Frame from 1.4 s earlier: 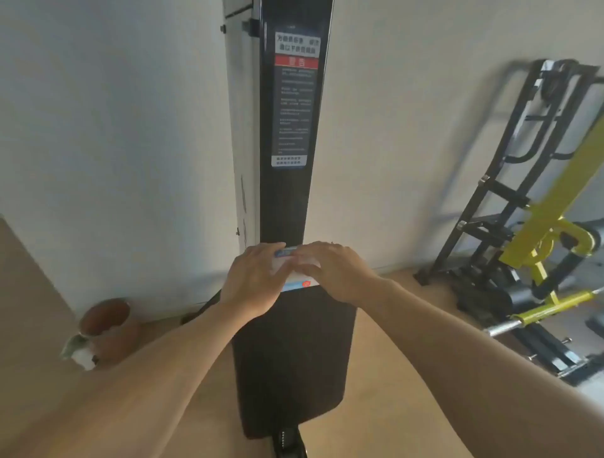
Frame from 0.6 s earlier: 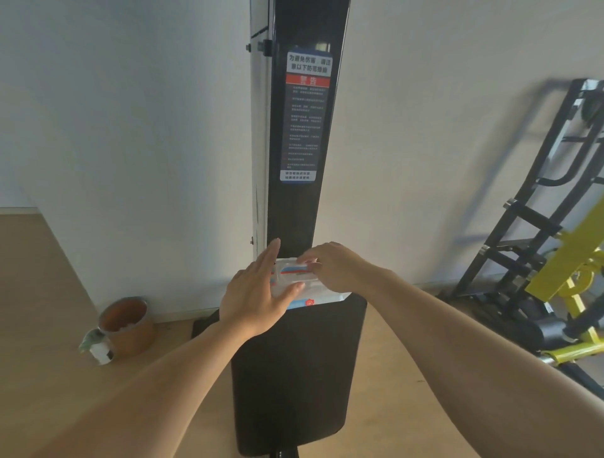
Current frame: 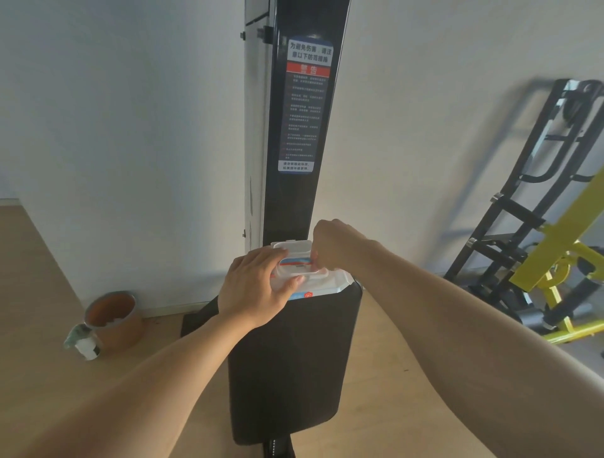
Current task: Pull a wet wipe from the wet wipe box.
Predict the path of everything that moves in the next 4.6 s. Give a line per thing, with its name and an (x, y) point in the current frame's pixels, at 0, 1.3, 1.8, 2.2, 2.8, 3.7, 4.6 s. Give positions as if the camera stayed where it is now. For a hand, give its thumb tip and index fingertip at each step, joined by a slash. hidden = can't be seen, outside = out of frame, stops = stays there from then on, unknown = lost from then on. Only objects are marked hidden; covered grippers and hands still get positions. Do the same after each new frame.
white wet wipe: hidden hidden hidden hidden (290, 259) (292, 248) (292, 243)
left hand: (299, 273)/(286, 252) (301, 276)/(287, 251) (301, 276)/(282, 236) (302, 278)/(283, 236) (300, 276)/(281, 236) (299, 274)/(278, 236) (300, 275)/(279, 243)
right hand: (315, 264)/(319, 253) (297, 254)/(301, 255) (290, 259)/(297, 257) (298, 257)/(297, 263) (288, 260)/(294, 257) (284, 252)/(285, 240) (281, 245)/(290, 231)

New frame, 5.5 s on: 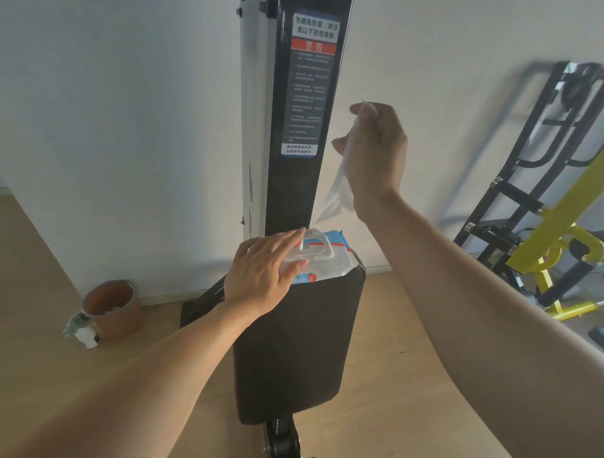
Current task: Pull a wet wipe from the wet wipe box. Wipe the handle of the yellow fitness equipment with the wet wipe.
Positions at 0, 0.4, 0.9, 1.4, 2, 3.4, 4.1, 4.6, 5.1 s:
blue and white wet wipe pack: (310, 259) (306, 260) (305, 258) (302, 256) (304, 257) (304, 257) (289, 243) (289, 243) hidden
white wet wipe: (341, 179) (343, 276) (346, 288) (354, 287) (369, 290) (366, 313) (491, 392) outside outside
left hand: (306, 258)/(299, 229) (306, 260)/(284, 214) (308, 262)/(285, 227) (307, 261)/(271, 210) (312, 268)/(290, 230) (282, 239)/(266, 213) (478, 376)/(479, 389) outside outside/(602, 386)
right hand: (370, 116)/(350, 113) (292, 229)/(311, 234) (326, 244)/(326, 236) (323, 236)/(329, 247) (317, 247)/(324, 245) (338, 238)/(332, 251) (530, 353)/(507, 350) outside outside

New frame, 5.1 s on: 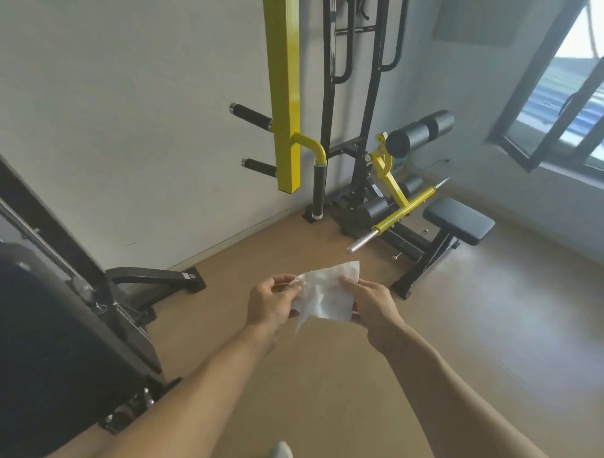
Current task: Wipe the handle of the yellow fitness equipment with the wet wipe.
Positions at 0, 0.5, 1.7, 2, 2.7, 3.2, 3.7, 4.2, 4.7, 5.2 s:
white wet wipe: (326, 293) (330, 202) (315, 184) (314, 178) (319, 179) (316, 194) (318, 199) (319, 182) (321, 185) (322, 189)
left hand: (301, 282)/(297, 281) (320, 199)/(316, 195) (317, 156)/(319, 141) (323, 150)/(321, 141) (322, 158)/(319, 144) stops
right hand: (339, 279)/(332, 282) (332, 196)/(329, 198) (315, 177)/(315, 174) (315, 172)/(316, 170) (318, 175)/(319, 167) (313, 182)/(317, 170) (311, 194)/(315, 184) (317, 167)/(316, 164) (316, 181)/(317, 167) (316, 194)/(325, 171)

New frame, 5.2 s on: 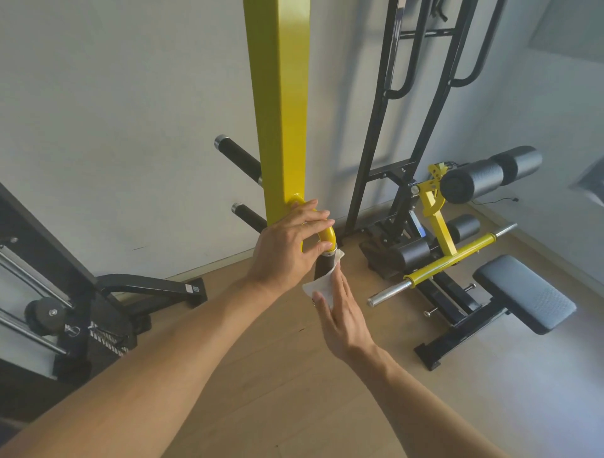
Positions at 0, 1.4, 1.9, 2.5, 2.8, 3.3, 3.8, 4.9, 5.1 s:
white wet wipe: (323, 283) (319, 283) (324, 266) (328, 273) (324, 268) (237, 250) (212, 179) (223, 151) (216, 161)
left hand: (328, 245)/(327, 220) (333, 241)/(331, 217) (333, 241)/(330, 215) (332, 235)/(332, 213) (318, 224)/(331, 211) (223, 198)/(228, 191) (204, 152)/(213, 160) (220, 132)/(225, 131) (222, 133)/(225, 132)
right hand: (312, 291)/(333, 255) (319, 275)/(322, 266) (316, 257)/(319, 251) (319, 275)/(326, 282) (323, 265)/(328, 250) (236, 242)/(242, 244) (202, 186)/(215, 159) (234, 152)/(230, 144) (218, 141)/(228, 143)

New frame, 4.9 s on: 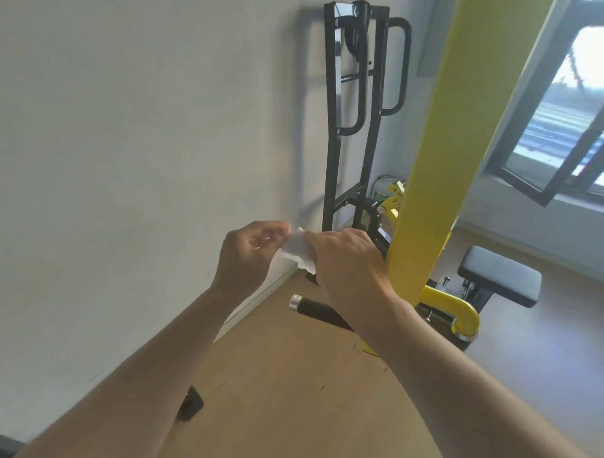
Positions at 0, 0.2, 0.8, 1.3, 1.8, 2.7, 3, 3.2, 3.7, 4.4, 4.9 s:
white wet wipe: (298, 251) (290, 265) (315, 259) (325, 260) (311, 249) (331, 257) (348, 262) (330, 258) (330, 264) (315, 320) (307, 348)
left hand: (286, 229)/(291, 226) (289, 229)/(293, 228) (298, 226)/(302, 225) (295, 225)/(302, 224) (303, 227)/(310, 225) (308, 229)/(313, 229) (307, 228)/(311, 229) (309, 228)/(313, 230) (307, 230)/(309, 224) (279, 282)/(292, 299) (299, 331)/(299, 331)
right hand: (316, 249)/(303, 240) (288, 241)/(295, 238) (320, 247)/(325, 225) (337, 258)/(338, 246) (318, 249)/(327, 234) (346, 265)/(359, 258) (369, 271)/(369, 246) (312, 268)/(340, 241) (340, 272)/(356, 266) (332, 320)/(320, 306) (289, 382)/(302, 355)

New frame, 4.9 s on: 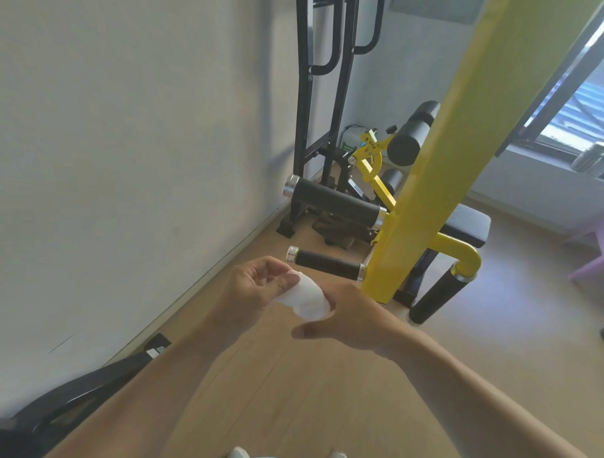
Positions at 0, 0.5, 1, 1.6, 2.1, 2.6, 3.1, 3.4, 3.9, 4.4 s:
white wet wipe: (305, 296) (320, 276) (302, 260) (293, 258) (292, 261) (305, 265) (312, 266) (318, 268) (335, 272) (327, 271)
left hand: (297, 279)/(296, 280) (292, 254)/(291, 260) (300, 230)/(300, 232) (285, 248)/(286, 245) (284, 249)/(290, 241) (288, 256)/(291, 247) (293, 255)/(294, 247) (290, 255)/(292, 247) (290, 255)/(292, 248) (285, 256)/(287, 247)
right hand: (290, 329)/(297, 303) (327, 263)/(338, 259) (305, 266)/(316, 247) (295, 261)/(299, 245) (296, 273)/(297, 247) (320, 261)/(322, 263) (322, 271)/(328, 269) (328, 269)/(336, 275) (345, 281)/(355, 284) (342, 283)/(349, 281)

